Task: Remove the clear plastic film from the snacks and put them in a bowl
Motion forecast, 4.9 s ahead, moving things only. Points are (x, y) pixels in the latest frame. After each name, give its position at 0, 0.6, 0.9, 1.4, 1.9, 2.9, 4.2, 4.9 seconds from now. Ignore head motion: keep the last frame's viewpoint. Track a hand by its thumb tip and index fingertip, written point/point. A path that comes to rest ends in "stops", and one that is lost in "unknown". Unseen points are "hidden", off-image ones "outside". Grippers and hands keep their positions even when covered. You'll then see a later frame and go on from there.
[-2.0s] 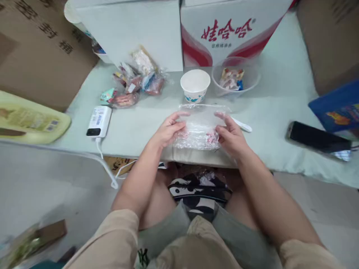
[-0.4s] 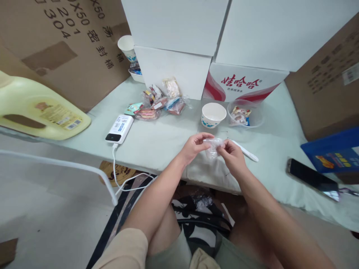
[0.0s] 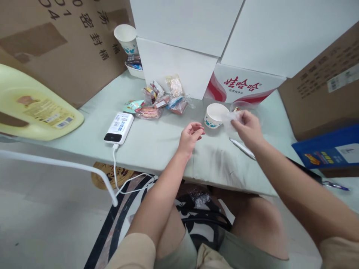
clear plastic film: (228, 120) hidden hidden hidden hidden (216, 117) stops
blue snack packets: (175, 102) (175, 102) (175, 102) (175, 102) (175, 102) (212, 146) (218, 155) (223, 153)
clear plastic film: hidden hidden hidden hidden hidden (215, 141) (233, 149) (228, 155)
wrapped white and yellow snack: (174, 85) (174, 85) (174, 85) (174, 85) (171, 95) (175, 96) stops
left hand: (205, 130)/(202, 127) (199, 129)/(199, 131) (195, 131)/(195, 133) (182, 126)/(180, 129) (177, 126)/(175, 129) (218, 141)/(213, 136) (229, 153)/(224, 147) (234, 153)/(227, 145)
right hand: (228, 122)/(233, 123) (208, 106)/(212, 109) (192, 106)/(193, 104) (174, 104)/(172, 104) (178, 101)/(175, 102) (218, 153)/(217, 146) (256, 143)/(243, 139) (232, 154)/(230, 154)

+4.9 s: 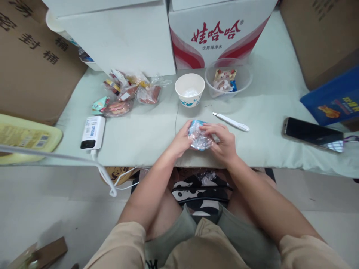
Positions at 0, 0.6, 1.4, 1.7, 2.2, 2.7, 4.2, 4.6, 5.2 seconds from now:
blue snack packets: (199, 134) (182, 119) (180, 116) (179, 119) (187, 129) (187, 129) (206, 129) (204, 122) (238, 74)
clear plastic film: (200, 137) (185, 121) (185, 118) (185, 121) (185, 121) (182, 122) (164, 142) (168, 143) (169, 137)
white craft knife: (232, 122) (232, 122) (200, 129) (222, 121) (227, 123) stops
left hand: (206, 134)/(201, 125) (185, 122)/(178, 115) (186, 127)/(173, 105) (182, 128)/(171, 107) (177, 121)/(174, 117) (167, 114)/(160, 115) (141, 127)/(141, 128) (149, 124)/(149, 127) (152, 119)/(153, 122)
right hand: (203, 136)/(201, 136) (198, 143)/(188, 132) (202, 134)/(199, 140) (226, 125)/(222, 123) (208, 134)/(204, 123) (200, 145)/(195, 149) (205, 130)/(208, 126) (204, 125)/(207, 120) (243, 72)/(246, 71)

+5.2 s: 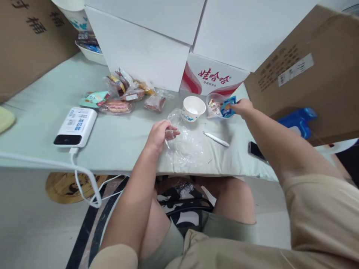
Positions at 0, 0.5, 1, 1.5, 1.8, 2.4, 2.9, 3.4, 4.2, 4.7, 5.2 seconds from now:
clear plastic film: (184, 142) (184, 141) (183, 142) (193, 147) (197, 146) (198, 149) (201, 155) (197, 152) (196, 157) (198, 158) (199, 153)
left hand: (173, 124)/(170, 127) (173, 124)/(171, 127) (162, 121)/(168, 129) (174, 130)/(169, 125) (173, 130)/(167, 122) (176, 143)/(175, 141) (179, 138)/(176, 136) (176, 130)/(174, 135) (179, 133)/(178, 138) (180, 120)/(187, 133) (196, 135)/(196, 133)
right hand: (231, 107)/(232, 106) (232, 108)/(234, 105) (209, 144)/(208, 138) (222, 138)/(222, 132) (222, 146)/(225, 134) (222, 147)/(219, 146) (231, 140)/(226, 139) (222, 144)/(223, 136) (216, 144)/(216, 136) (205, 155)/(209, 154) (208, 143)/(207, 141)

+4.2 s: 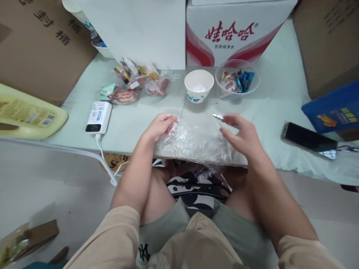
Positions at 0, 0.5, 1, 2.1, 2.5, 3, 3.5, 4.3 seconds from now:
clear plastic film: (197, 143) (189, 144) (198, 139) (198, 137) (200, 137) (203, 129) (202, 129) (215, 117)
left hand: (177, 117)/(176, 123) (164, 102)/(181, 117) (193, 118)/(195, 116) (187, 128)/(190, 127) (198, 121)/(191, 113) (200, 126)/(196, 120) (195, 125)/(193, 120) (203, 127)/(198, 118)
right hand: (220, 128)/(221, 117) (193, 141)/(203, 140) (207, 127)/(209, 125) (212, 131)/(209, 130) (212, 131)/(216, 122) (212, 128)/(214, 129) (218, 130)/(216, 123) (216, 128)/(220, 129)

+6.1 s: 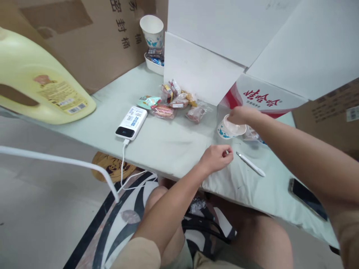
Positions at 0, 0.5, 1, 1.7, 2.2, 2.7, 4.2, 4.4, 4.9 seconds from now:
white craft knife: (251, 164) (251, 164) (251, 164) (251, 164) (251, 164) (251, 164) (237, 162) (247, 163) (257, 165)
reddish-brown snack packet: (196, 114) (196, 115) (192, 129) (210, 140) (234, 164) (240, 158) (238, 147) (233, 145) (239, 167)
clear plastic film: hidden (196, 115) (192, 129) (213, 140) (238, 164) (236, 158) (236, 150) (232, 146) (237, 159)
wrapped white and yellow snack: (190, 99) (190, 99) (195, 107) (196, 112) stops
wrapped red and white snack: (179, 102) (179, 102) (182, 106) stops
left hand: (232, 155)/(232, 158) (228, 157)/(231, 158) (227, 156)/(224, 159) (208, 142)/(200, 137) (230, 163)/(220, 159) (239, 155)/(237, 153) (243, 156)/(228, 141) (239, 152)/(222, 136) (235, 155)/(228, 147)
right hand: (226, 118)/(228, 118) (198, 109)/(198, 110) (196, 126)/(196, 124) (223, 151)/(223, 142) (242, 163)/(235, 148) (242, 166)/(238, 156) (248, 171)/(239, 175) (256, 171)/(248, 172) (254, 173)/(252, 161)

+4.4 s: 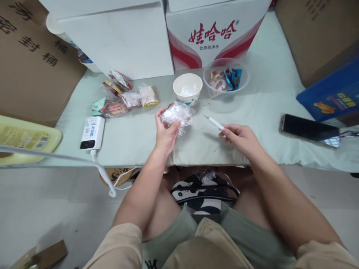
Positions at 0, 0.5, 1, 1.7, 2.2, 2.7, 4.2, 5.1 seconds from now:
white craft knife: (218, 125) (234, 122) stops
reddish-brown snack packet: (176, 116) (196, 135) (196, 135) (204, 141) (224, 120) hidden (229, 88) (229, 88)
clear plastic film: (178, 117) (190, 128) (186, 139) (188, 137) (171, 130) (161, 123) (180, 147) (196, 138)
left hand: (183, 121)/(168, 111) (183, 125)/(179, 119) (165, 114)/(162, 123) (181, 131)/(184, 132) (140, 113)/(145, 114) (146, 111)/(148, 114) (146, 117)/(156, 134) (170, 133)/(172, 125)
right hand: (220, 131)/(218, 135) (219, 133)/(215, 121) (200, 162)/(190, 156) (204, 133)/(200, 128) (225, 120)/(224, 112) unknown

